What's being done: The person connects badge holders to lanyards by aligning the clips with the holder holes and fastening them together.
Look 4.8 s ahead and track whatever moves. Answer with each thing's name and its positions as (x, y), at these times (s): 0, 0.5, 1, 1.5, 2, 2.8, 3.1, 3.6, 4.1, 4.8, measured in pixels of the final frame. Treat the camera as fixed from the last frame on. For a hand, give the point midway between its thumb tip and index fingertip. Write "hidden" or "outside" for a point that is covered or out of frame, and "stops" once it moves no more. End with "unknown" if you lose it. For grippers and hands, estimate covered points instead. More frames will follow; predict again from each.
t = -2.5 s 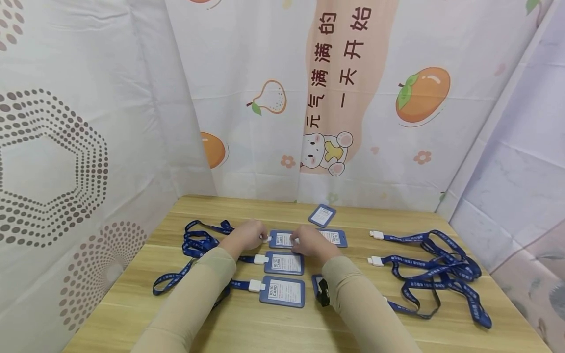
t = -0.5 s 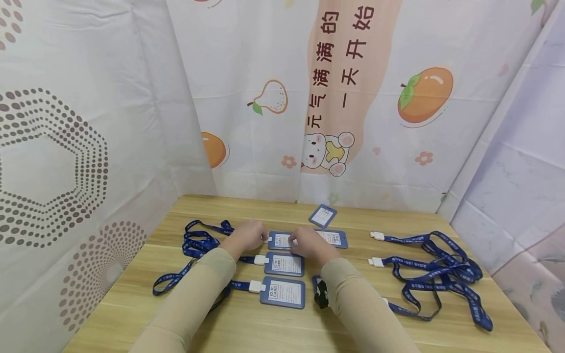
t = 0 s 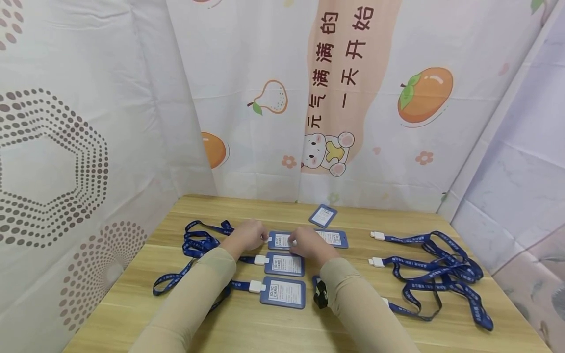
left hand: (270, 243) (269, 244) (269, 244) (270, 242) (271, 226) (277, 211) (286, 214) (299, 221) (308, 228) (324, 242)
right hand: (294, 248) (294, 249) (294, 248) (295, 245) (296, 234) (300, 222) (308, 223) (321, 226) (336, 227) (352, 236)

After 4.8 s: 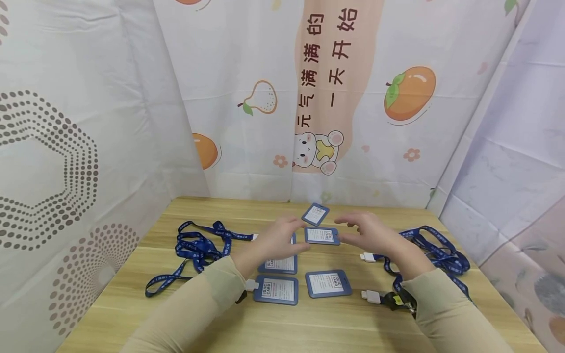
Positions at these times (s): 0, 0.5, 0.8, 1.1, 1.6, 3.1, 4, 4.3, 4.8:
blue lanyard with white clip: (397, 287) (397, 287) (397, 287) (397, 287) (397, 287) (397, 287) (419, 297) (420, 299) (430, 296)
left hand: (315, 238) (325, 249) (330, 255) (335, 265) (337, 275) (344, 288) (352, 296) stops
right hand: (342, 232) (352, 238) (358, 244) (364, 251) (369, 257) (382, 287) (378, 303) (379, 304) (387, 307)

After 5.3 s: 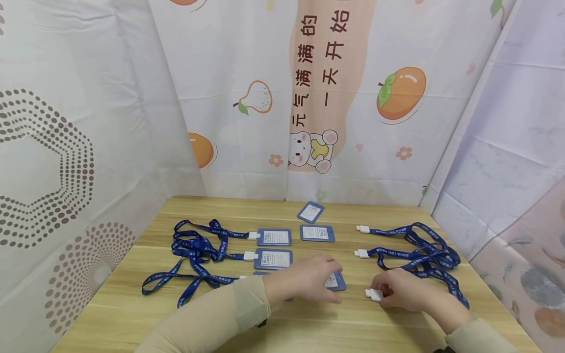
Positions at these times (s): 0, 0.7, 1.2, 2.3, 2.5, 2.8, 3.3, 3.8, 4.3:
left hand: (348, 288) (337, 259) (327, 262) (324, 288) (323, 289) (323, 290) (322, 292) (322, 298) (322, 299)

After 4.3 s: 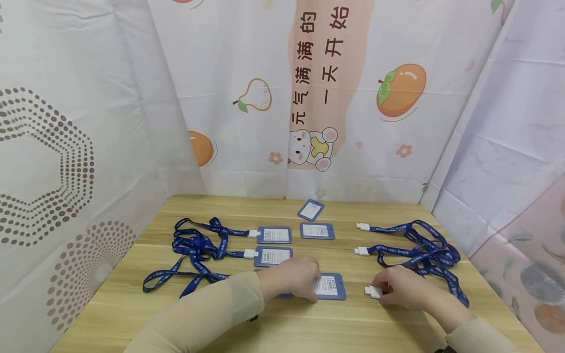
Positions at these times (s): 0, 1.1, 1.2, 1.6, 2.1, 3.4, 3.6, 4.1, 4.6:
right hand: (382, 298) (378, 293) (377, 294) (374, 294) (371, 294) (362, 293) (361, 293) (359, 292) (357, 292)

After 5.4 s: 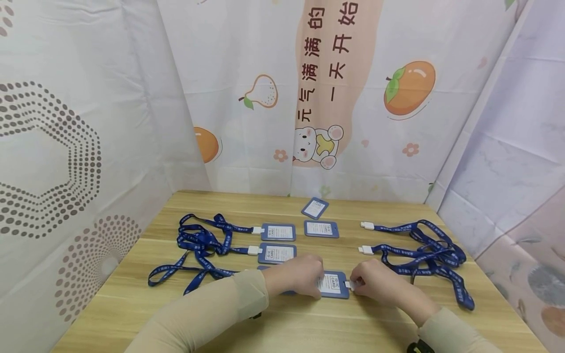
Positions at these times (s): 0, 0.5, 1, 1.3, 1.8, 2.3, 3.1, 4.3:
blue lanyard with white clip: (411, 274) (410, 274) (409, 274) (409, 274) (408, 274) (408, 274) (408, 274) (400, 278)
left hand: (322, 295) (322, 295) (322, 295) (324, 295) (322, 296) (322, 296) (329, 293) (338, 237)
right hand: (359, 291) (357, 291) (356, 291) (355, 291) (355, 289) (355, 290) (355, 288) (373, 234)

